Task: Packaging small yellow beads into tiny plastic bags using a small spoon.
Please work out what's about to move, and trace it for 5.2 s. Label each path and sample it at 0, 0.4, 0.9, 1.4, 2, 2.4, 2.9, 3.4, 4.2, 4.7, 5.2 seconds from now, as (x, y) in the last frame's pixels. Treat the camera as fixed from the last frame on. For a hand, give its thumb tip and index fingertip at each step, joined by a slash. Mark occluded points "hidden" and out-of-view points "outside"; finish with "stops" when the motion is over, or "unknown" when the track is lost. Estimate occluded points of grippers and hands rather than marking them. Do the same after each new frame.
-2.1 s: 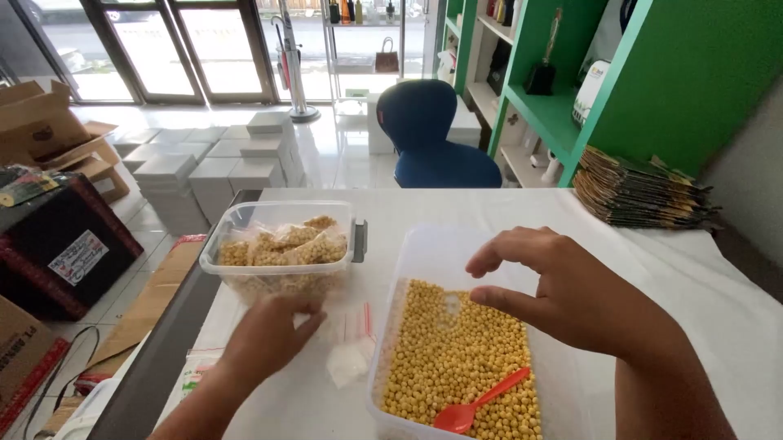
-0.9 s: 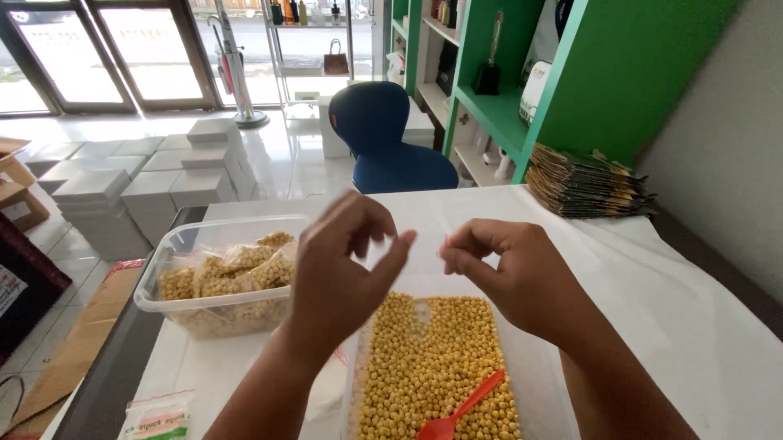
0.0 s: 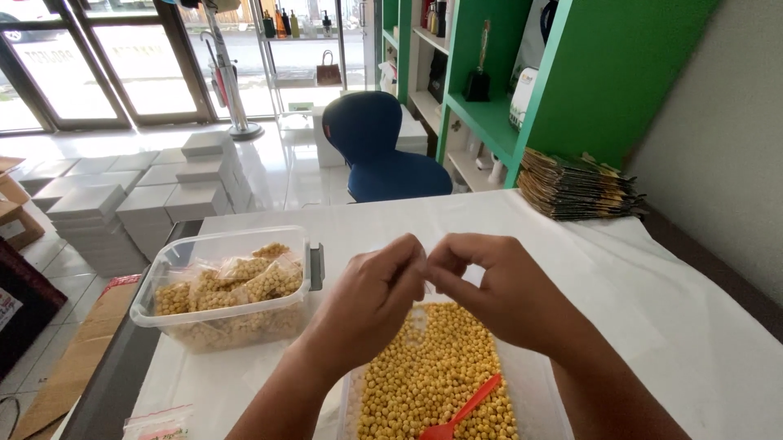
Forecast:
red plastic spoon: (459, 416) (459, 416) (459, 416) (459, 416) (459, 416) (459, 416) (459, 416) (459, 416) (410, 367) (437, 368) (488, 276)
tiny clear zip bag: (425, 275) (429, 277) (434, 270) (441, 264) (447, 271) (454, 272) (451, 282) (433, 286) (420, 277) (421, 287) (425, 297)
left hand: (425, 263)/(420, 286) (424, 269)/(422, 286) (432, 274)/(426, 281) (455, 294)/(447, 242) (452, 282)/(452, 258) (456, 288)/(456, 250) (460, 310)/(456, 272) (451, 296)/(448, 272) (439, 296)/(429, 253) (440, 297)/(437, 262) (446, 312)/(439, 280)
right hand: (419, 270)/(426, 288) (437, 273)/(447, 284) (434, 268)/(433, 271) (434, 254)/(447, 273) (438, 259)/(461, 276) (443, 263)/(453, 272) (449, 281)/(456, 281) (445, 288)/(443, 259) (454, 357)/(441, 363) (450, 354)/(457, 360) (514, 271)/(517, 281)

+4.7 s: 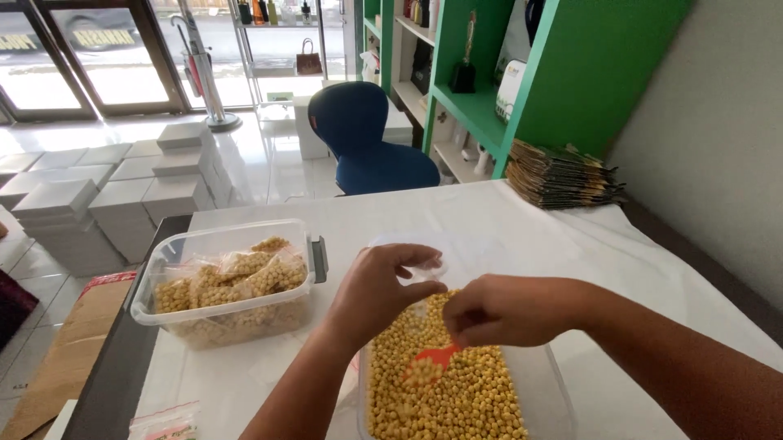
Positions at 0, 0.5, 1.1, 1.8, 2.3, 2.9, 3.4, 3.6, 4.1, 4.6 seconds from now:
red plastic spoon: (445, 353) (493, 264) (488, 271) (459, 413) (467, 346) (488, 269) (492, 269) (490, 267) (494, 291) (462, 410)
tiny clear zip bag: (427, 276) (432, 286) (429, 290) (421, 265) (426, 279) (431, 288) (430, 287) (431, 287) (422, 281) (413, 260)
left hand: (447, 285)/(441, 251) (453, 299)/(444, 269) (454, 305)/(443, 273) (437, 247)/(430, 242) (450, 291)/(439, 261) (445, 298)/(442, 270) (448, 297)/(441, 270) (451, 298)/(444, 271) (446, 287)/(436, 255) (421, 246)/(428, 237)
right hand: (457, 340)/(463, 345) (517, 258)/(519, 267) (504, 267)/(502, 272) (471, 394)/(479, 405) (481, 332)/(483, 336) (502, 265)/(501, 272) (512, 262)/(505, 270) (510, 262)/(501, 267) (514, 286)/(519, 297) (479, 381)/(483, 394)

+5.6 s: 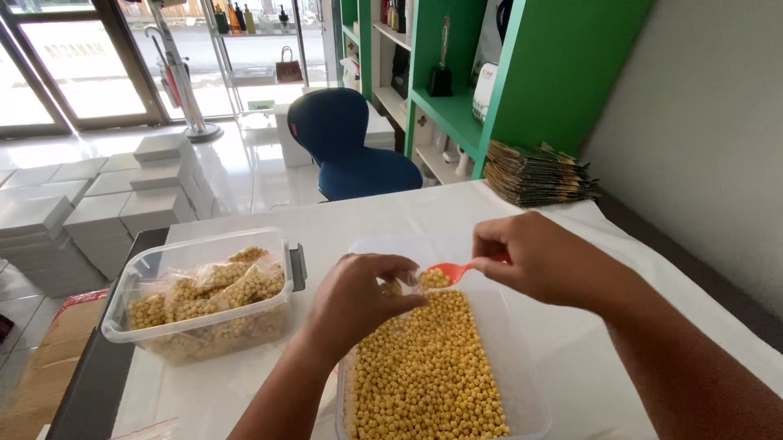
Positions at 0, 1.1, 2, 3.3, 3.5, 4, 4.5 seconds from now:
red plastic spoon: (460, 270) (460, 270) (442, 401) stops
tiny clear zip bag: (398, 287) (402, 290) (392, 299) (414, 281) (413, 281) (408, 275) (197, 246)
left hand: (424, 301)/(417, 269) (426, 299)/(417, 270) (423, 288)/(389, 284) (408, 263)/(406, 263) (409, 267)/(408, 265) (409, 269)/(404, 256) (199, 221)/(171, 186)
right hand: (476, 266)/(481, 273) (479, 262)/(483, 275) (412, 278)/(413, 289) (412, 267)/(423, 272) (413, 270)/(419, 275) (423, 261)/(427, 268) (417, 290)/(428, 285)

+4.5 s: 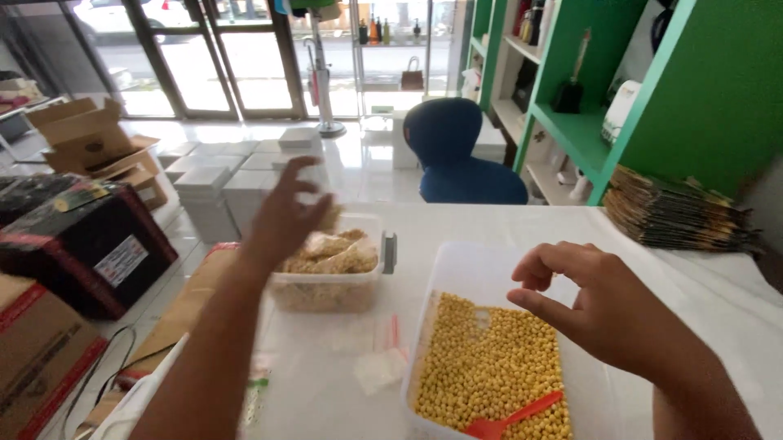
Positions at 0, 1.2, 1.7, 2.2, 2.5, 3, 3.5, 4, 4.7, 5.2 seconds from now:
tiny clear zip bag: (325, 218) (294, 229) stops
tiny clear zip bag: hidden (365, 288) (525, 253) (512, 273) (521, 283) (496, 313) (508, 284) (510, 270) (515, 261) (524, 260)
tiny clear zip bag: hidden hidden (502, 244) (465, 264) (359, 323) hidden hidden hidden hidden hidden
left hand: (333, 197)/(317, 165) (379, 287)/(379, 282) (528, 254)/(526, 250) (464, 259)/(463, 261) (354, 296)/(347, 312) (475, 298)/(470, 245) (520, 261)/(525, 266) (514, 248)/(489, 240) (522, 248)/(511, 274) (514, 263)/(504, 274)
right hand: (512, 296)/(524, 295) (516, 314)/(526, 307) (548, 263)/(537, 280) (511, 282)/(513, 272) (523, 282)/(526, 273) (503, 316)/(538, 301) (519, 279)/(518, 289) (517, 266)/(520, 282) (520, 258)/(525, 271) (533, 263)/(544, 278)

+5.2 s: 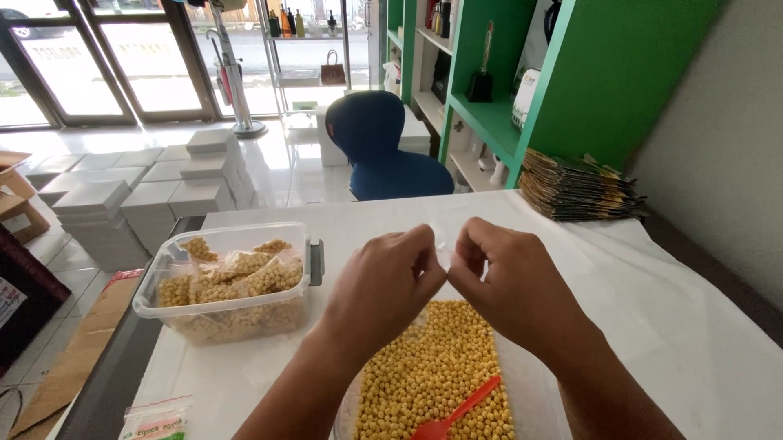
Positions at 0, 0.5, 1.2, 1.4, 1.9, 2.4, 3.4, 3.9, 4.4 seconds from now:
red plastic spoon: (454, 416) (454, 416) (454, 416) (454, 416) (454, 416) (454, 416) (457, 435) (432, 405) (440, 371)
tiny clear zip bag: (444, 257) (451, 261) (453, 261) (459, 261) (461, 261) (470, 270) (440, 262) (439, 263) (438, 271)
left hand: (435, 261)/(426, 274) (446, 274)/(448, 254) (458, 272)/(464, 241) (460, 272)/(472, 243) (459, 270)/(472, 247) (467, 286)/(480, 275) (456, 268)/(450, 260) (456, 267)/(450, 257) (453, 289)/(450, 261)
right hand: (453, 259)/(465, 273) (454, 253)/(456, 267) (448, 253)/(453, 262) (451, 246)/(459, 265) (454, 252)/(451, 247) (451, 273)/(447, 249) (482, 422)/(483, 424) (455, 386)/(444, 404) (461, 354)/(461, 364)

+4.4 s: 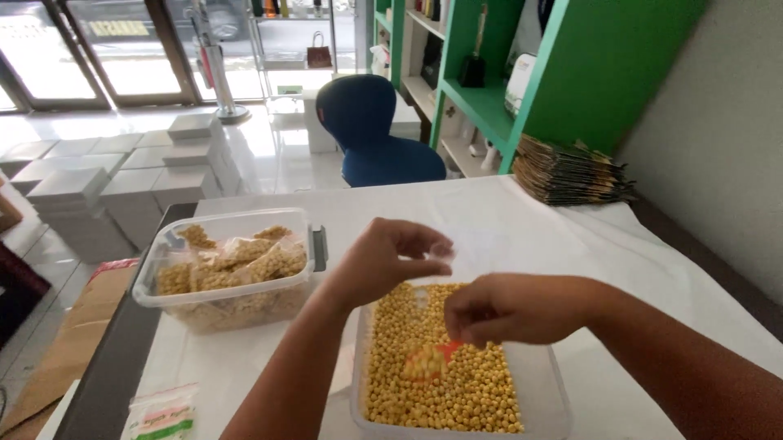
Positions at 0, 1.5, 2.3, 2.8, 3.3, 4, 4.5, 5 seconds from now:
red plastic spoon: (443, 353) (500, 249) (447, 395) (503, 293) (497, 281) (506, 242) (469, 340) (459, 363)
tiny clear zip bag: (440, 257) (435, 292) (430, 262) (435, 285) (437, 287) (431, 278) (421, 253) (427, 270)
left hand: (456, 273)/(452, 246) (452, 290)/(452, 275) (449, 259)/(450, 248) (460, 299)/(451, 279) (457, 300)/(453, 280) (452, 274)/(450, 262) (428, 243)/(436, 229) (453, 276)/(449, 253)
right hand: (464, 336)/(464, 346) (517, 250)/(535, 260) (461, 381)/(469, 382) (522, 289)/(522, 296) (515, 273)/(510, 285) (535, 239)/(543, 257) (485, 327)/(489, 333) (472, 346)/(476, 343)

